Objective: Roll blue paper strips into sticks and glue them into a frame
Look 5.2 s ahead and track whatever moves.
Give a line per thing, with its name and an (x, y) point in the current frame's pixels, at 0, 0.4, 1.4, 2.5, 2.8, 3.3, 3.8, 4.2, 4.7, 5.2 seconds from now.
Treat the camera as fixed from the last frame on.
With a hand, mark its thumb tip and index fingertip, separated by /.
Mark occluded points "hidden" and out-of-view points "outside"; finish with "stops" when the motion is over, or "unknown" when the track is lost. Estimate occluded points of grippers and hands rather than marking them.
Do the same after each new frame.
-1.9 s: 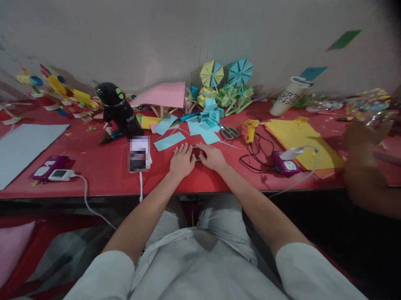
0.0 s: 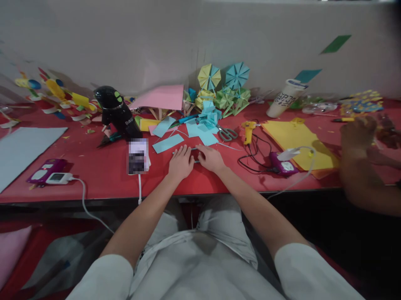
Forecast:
flat light blue paper strip: (168, 143) (168, 143) (168, 143) (168, 143) (168, 143) (168, 143) (169, 141) (191, 143) (194, 151) (195, 152)
left hand: (191, 157)/(190, 148) (191, 157)/(190, 148) (191, 157)/(190, 149) (190, 157)/(189, 146) (176, 146)/(177, 147) (175, 150)/(176, 145) (177, 151)/(177, 145) (189, 154)/(196, 145) (181, 154)/(186, 153) (181, 157)/(183, 155)
right hand: (200, 154)/(195, 147) (200, 154)/(194, 147) (201, 154)/(195, 147) (201, 154)/(196, 144) (202, 152)/(198, 143) (207, 148)/(202, 141) (208, 148)/(204, 141) (202, 148)/(209, 131) (210, 151)/(207, 152) (211, 155)/(210, 155)

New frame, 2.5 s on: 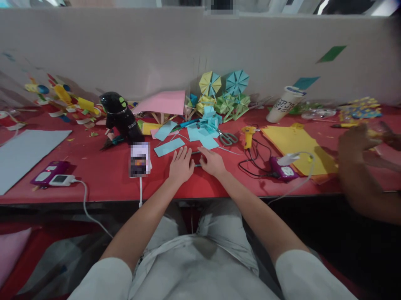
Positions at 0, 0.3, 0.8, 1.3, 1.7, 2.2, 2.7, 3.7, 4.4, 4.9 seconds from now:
flat light blue paper strip: (169, 148) (169, 148) (169, 148) (170, 145) (192, 147) (195, 155) (196, 156) (218, 146) (224, 148) (224, 148)
left hand: (191, 160)/(190, 149) (177, 150)/(178, 151) (176, 153)/(177, 149) (178, 154)/(178, 149) (190, 157)/(197, 149) (183, 158)/(187, 156) (182, 161)/(184, 158) (185, 165)/(187, 167) (188, 165)/(188, 168) (188, 164)/(188, 168)
right hand: (202, 158)/(197, 148) (203, 156)/(199, 147) (207, 152)/(203, 145) (208, 152)/(205, 145) (202, 152)/(210, 135) (211, 155)/(208, 156) (212, 159)/(210, 159) (225, 150)/(224, 150) (205, 165)/(204, 165) (206, 164)/(205, 166)

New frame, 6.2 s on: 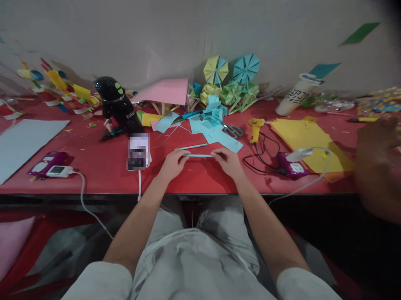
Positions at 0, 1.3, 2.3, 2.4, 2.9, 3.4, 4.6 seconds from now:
flat light blue paper strip: (228, 142) (223, 139) (198, 158) stops
rolled blue paper stick: (200, 156) (185, 135) stops
left hand: (188, 156)/(191, 155) (174, 148)/(178, 144) (194, 165)/(196, 166) (193, 165)/(195, 166) (193, 166)/(194, 168) (185, 164)/(186, 168) (178, 165)/(182, 167)
right hand: (212, 153)/(211, 154) (230, 143)/(227, 142) (201, 164)/(199, 166) (200, 164)/(198, 166) (200, 165)/(203, 167) (208, 164)/(211, 167) (213, 161)/(217, 164)

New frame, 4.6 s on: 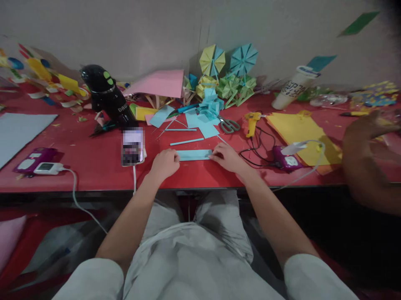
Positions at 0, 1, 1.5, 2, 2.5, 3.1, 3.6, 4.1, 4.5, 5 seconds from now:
left hand: (174, 160)/(177, 162) (175, 160)/(177, 162) (175, 161)/(177, 163) (185, 165)/(184, 164) (184, 164)/(186, 166) (187, 164)/(189, 165) (188, 162)/(189, 164) (188, 161)/(185, 163) (186, 161)/(182, 163) (181, 161)/(177, 162)
right hand: (208, 156)/(213, 158) (208, 155)/(213, 159) (210, 157)/(212, 159) (211, 160)/(213, 162) (203, 164)/(204, 164) (200, 161)/(199, 164) (199, 162)/(200, 164) (200, 161)/(203, 162) (204, 160)/(209, 161) (209, 160)/(214, 159)

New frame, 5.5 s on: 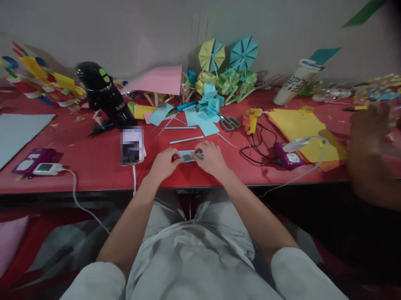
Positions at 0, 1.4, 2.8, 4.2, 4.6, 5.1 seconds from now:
left hand: (182, 161)/(179, 160) (179, 160)/(179, 161) (188, 161)/(189, 161) stops
right hand: (192, 153)/(196, 154) (196, 177)/(196, 161) (201, 161)/(202, 161) (203, 156)/(201, 158) (204, 155)/(199, 158) (209, 162)/(198, 158)

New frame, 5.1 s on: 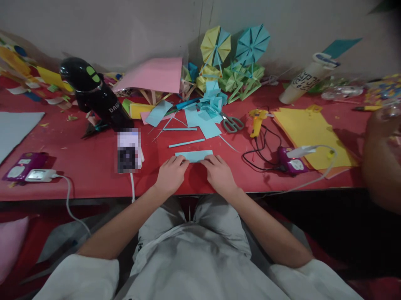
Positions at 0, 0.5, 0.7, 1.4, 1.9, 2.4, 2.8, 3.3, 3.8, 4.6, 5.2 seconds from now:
left hand: (181, 166)/(187, 164) (194, 177)/(193, 162) (193, 177)/(194, 161) (186, 167)/(191, 164) (181, 166)/(189, 164) (181, 164)/(188, 162) (182, 162)/(186, 163) (186, 160)/(190, 160) (187, 144)/(185, 138) (186, 156)/(188, 159) (186, 155)/(191, 157)
right hand: (210, 167)/(198, 162) (199, 172)/(196, 160) (201, 171)/(197, 160) (213, 158)/(209, 160) (213, 156)/(211, 159) (208, 154)/(211, 157) (206, 154)/(211, 155) (203, 152)/(206, 161) (197, 155)/(201, 161) (203, 156)/(200, 158) (207, 152)/(201, 156)

